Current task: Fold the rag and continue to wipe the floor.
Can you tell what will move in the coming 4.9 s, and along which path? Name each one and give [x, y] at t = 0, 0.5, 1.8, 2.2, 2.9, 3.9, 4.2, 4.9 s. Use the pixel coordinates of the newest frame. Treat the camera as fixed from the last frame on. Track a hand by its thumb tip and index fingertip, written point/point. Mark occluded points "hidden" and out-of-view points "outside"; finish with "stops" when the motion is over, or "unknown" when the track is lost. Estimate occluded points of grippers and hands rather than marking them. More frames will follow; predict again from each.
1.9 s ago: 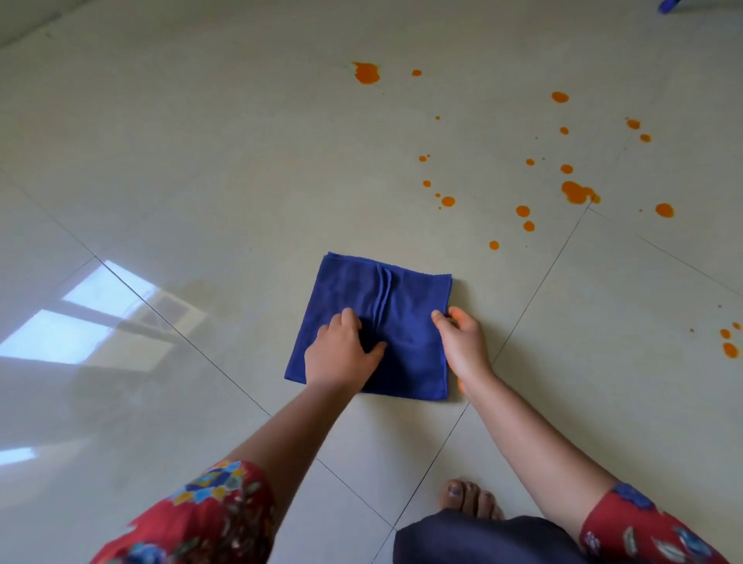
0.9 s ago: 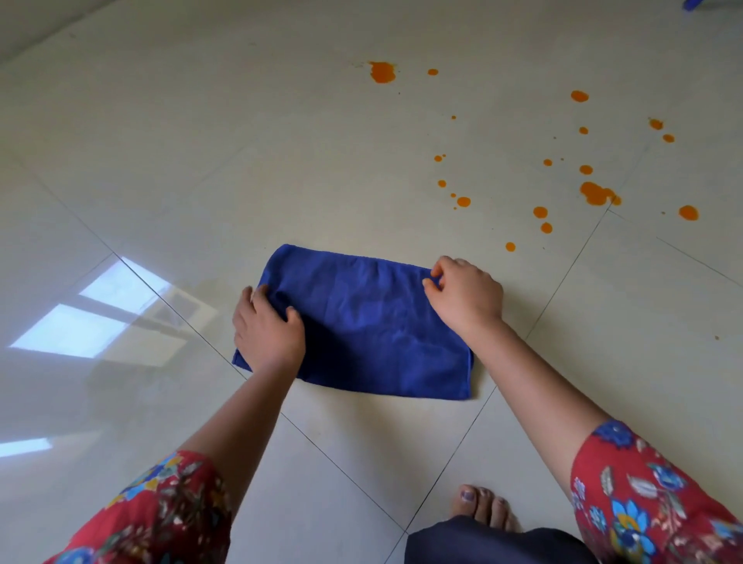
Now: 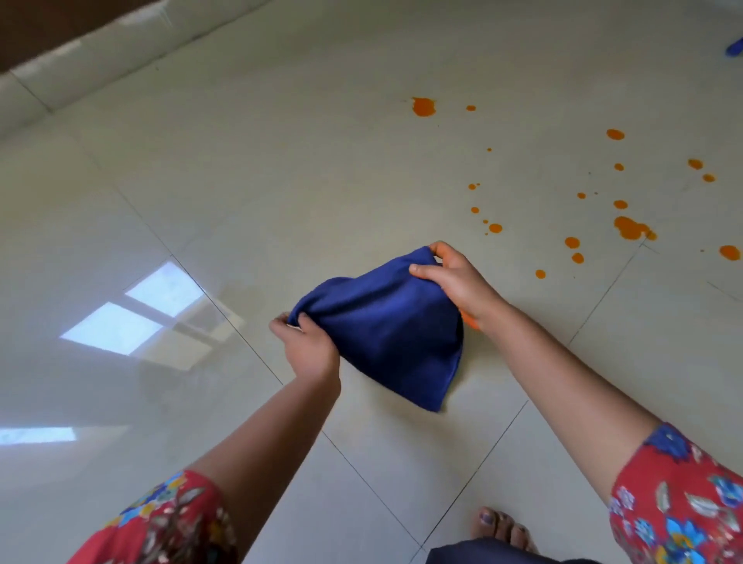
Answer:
blue cloth rag: [389, 326] [430, 321] [585, 303] [572, 303] [555, 316] [518, 298] [523, 272] [475, 250]
left hand: [299, 317]/[298, 319] [390, 334]/[406, 294] [501, 242]/[521, 244] [503, 237]/[521, 246] [461, 272]/[471, 272] [421, 239]/[425, 212] stops
right hand: [410, 268]/[415, 266] [476, 301]/[475, 261] [631, 328]/[636, 314] [625, 321]/[606, 312] [564, 291]/[597, 276] [478, 285]/[496, 260] [500, 265]/[499, 244] [450, 259]/[440, 232]

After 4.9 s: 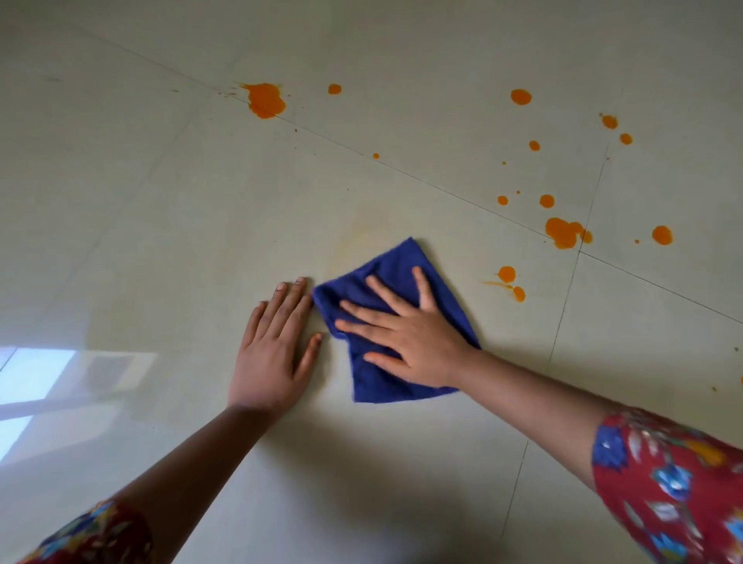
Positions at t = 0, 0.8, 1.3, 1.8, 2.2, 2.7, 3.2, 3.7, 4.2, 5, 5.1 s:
blue cloth rag: [395, 326] [327, 288] [301, 228] [276, 200] [272, 184] [139, 161] [105, 93] [70, 93] [47, 88] [111, 119] [151, 110]
left hand: [317, 335]/[310, 289] [208, 210]/[185, 178] [208, 206]/[188, 175] [154, 184]/[143, 166] [63, 183]/[19, 163] [57, 178]/[24, 166] [63, 178]/[26, 153] [64, 177]/[16, 162] [62, 177]/[18, 166] [58, 175]/[11, 161] [61, 174]/[13, 160]
right hand: [366, 348]/[343, 311] [301, 303]/[278, 273] [276, 242]/[250, 219] [246, 211]/[228, 182] [246, 196]/[227, 166] [116, 178]/[85, 157] [68, 97]/[59, 77] [25, 90]/[27, 69] [8, 92]/[1, 68] [70, 118]/[77, 102] [115, 104]/[127, 85]

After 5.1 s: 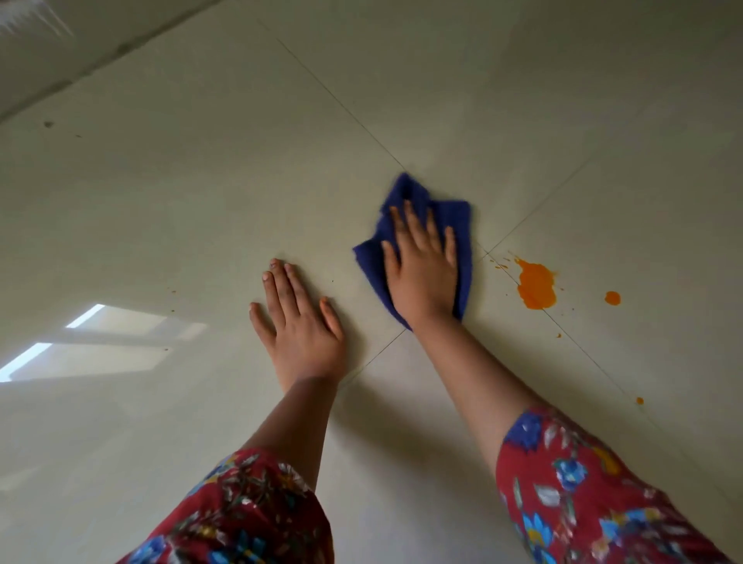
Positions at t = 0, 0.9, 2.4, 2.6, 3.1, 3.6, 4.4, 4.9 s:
blue cloth rag: [418, 252] [211, 301] [463, 281] [445, 336] [485, 342] [472, 352] [482, 318] [454, 373]
left hand: [321, 302]/[282, 268] [192, 377]/[142, 367] [388, 354]/[378, 306] [386, 356]/[376, 307] [388, 355]/[378, 306] stops
right hand: [392, 242]/[401, 213] [179, 323]/[154, 292] [437, 275]/[436, 242] [417, 329]/[421, 294] [457, 335]/[472, 298] [439, 347]/[449, 307] [461, 314]/[465, 276] [426, 373]/[418, 330]

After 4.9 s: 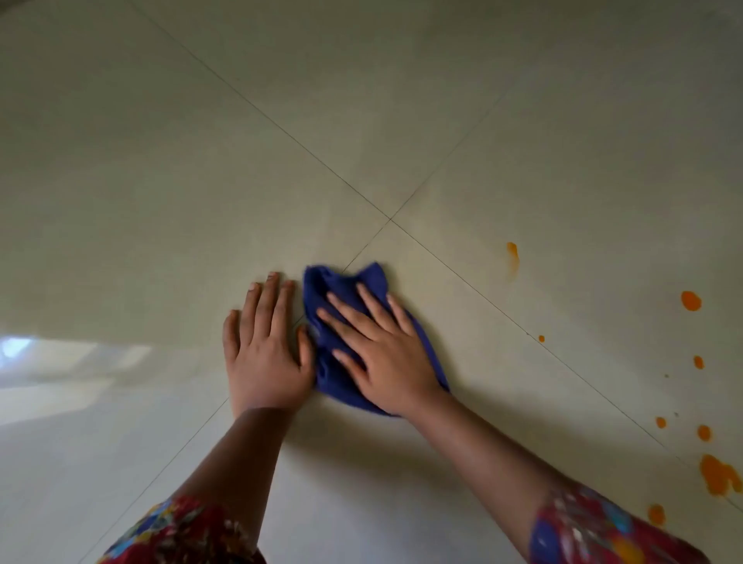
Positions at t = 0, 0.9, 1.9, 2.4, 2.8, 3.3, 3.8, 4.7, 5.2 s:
blue cloth rag: [367, 340] [405, 234] [502, 364] [562, 432] [561, 519] outside outside outside outside
left hand: [302, 330]/[284, 284] [300, 333]/[283, 284] [303, 338]/[291, 287] [484, 450]/[473, 397] [480, 460]/[474, 409] [478, 461]/[475, 410] [476, 462]/[472, 415] [652, 562]/[649, 514] outside
right hand: [339, 344]/[327, 303] [381, 231]/[384, 198] [470, 361]/[469, 319] [532, 432]/[519, 391] [533, 526]/[516, 481] outside/[560, 550] outside/[597, 530] outside outside

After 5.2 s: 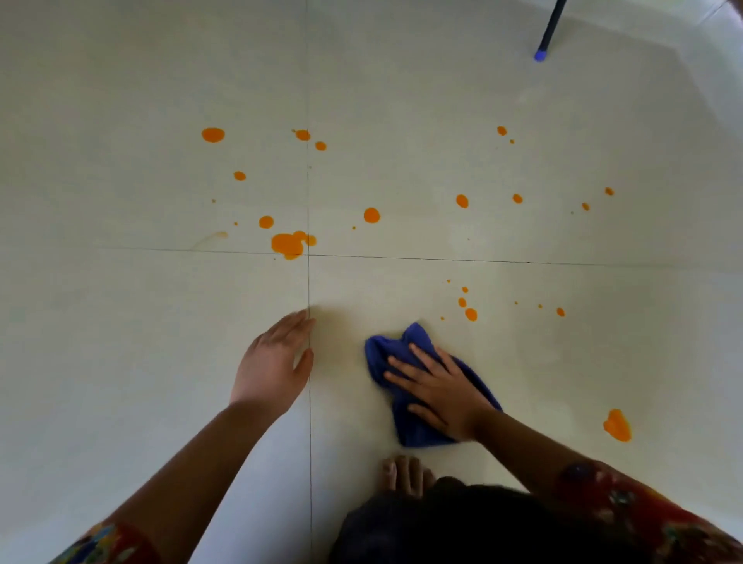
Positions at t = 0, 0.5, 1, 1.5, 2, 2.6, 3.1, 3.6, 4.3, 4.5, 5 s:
blue cloth rag: [426, 386] [442, 370] [468, 405] [533, 428] [572, 426] [573, 459] [592, 445] [607, 463] [651, 466] [632, 390] [640, 410]
left hand: [306, 351]/[311, 320] [352, 338]/[363, 305] [397, 322]/[409, 298] [457, 353]/[471, 337] [472, 397]/[482, 361] stops
right hand: [406, 400]/[388, 365] [421, 385]/[400, 355] [443, 415]/[434, 378] [509, 418]/[519, 389] [554, 412]/[568, 392] [548, 457]/[551, 423] [570, 435]/[576, 410] [587, 448]/[602, 429] [632, 445]/[652, 435] [616, 373]/[636, 364] [622, 393]/[640, 381]

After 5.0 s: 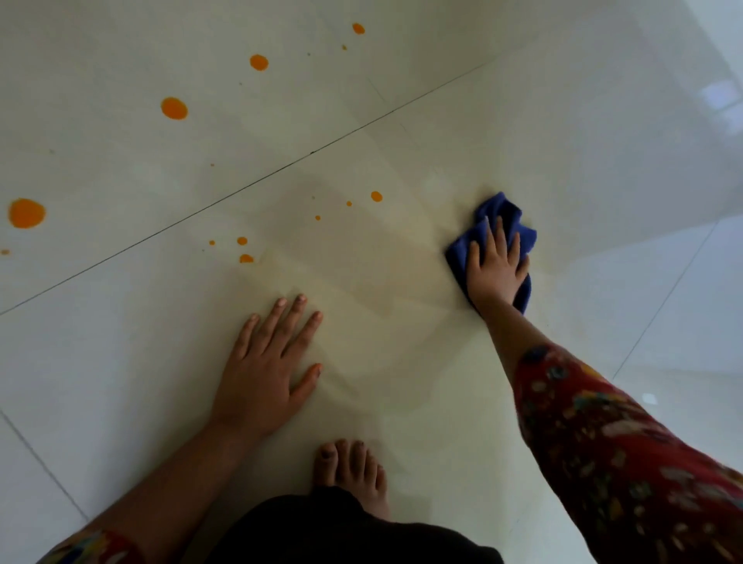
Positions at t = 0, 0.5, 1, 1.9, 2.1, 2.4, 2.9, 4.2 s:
blue cloth rag: [493, 254] [455, 286] [406, 266] [341, 229] [313, 174] [305, 238] [299, 242] [187, 107]
left hand: [314, 364]/[312, 312] [314, 364]/[313, 312] [254, 320]/[237, 267] [194, 293]/[133, 242] [197, 295]/[137, 245] [167, 292]/[135, 248] [162, 296]/[135, 246] [175, 253]/[137, 210]
right hand: [473, 246]/[486, 221] [430, 286]/[430, 253] [377, 271]/[371, 235] [317, 243]/[297, 212] [280, 180]/[277, 146] [282, 255]/[254, 227] [277, 262]/[248, 234] [150, 112]/[141, 75]

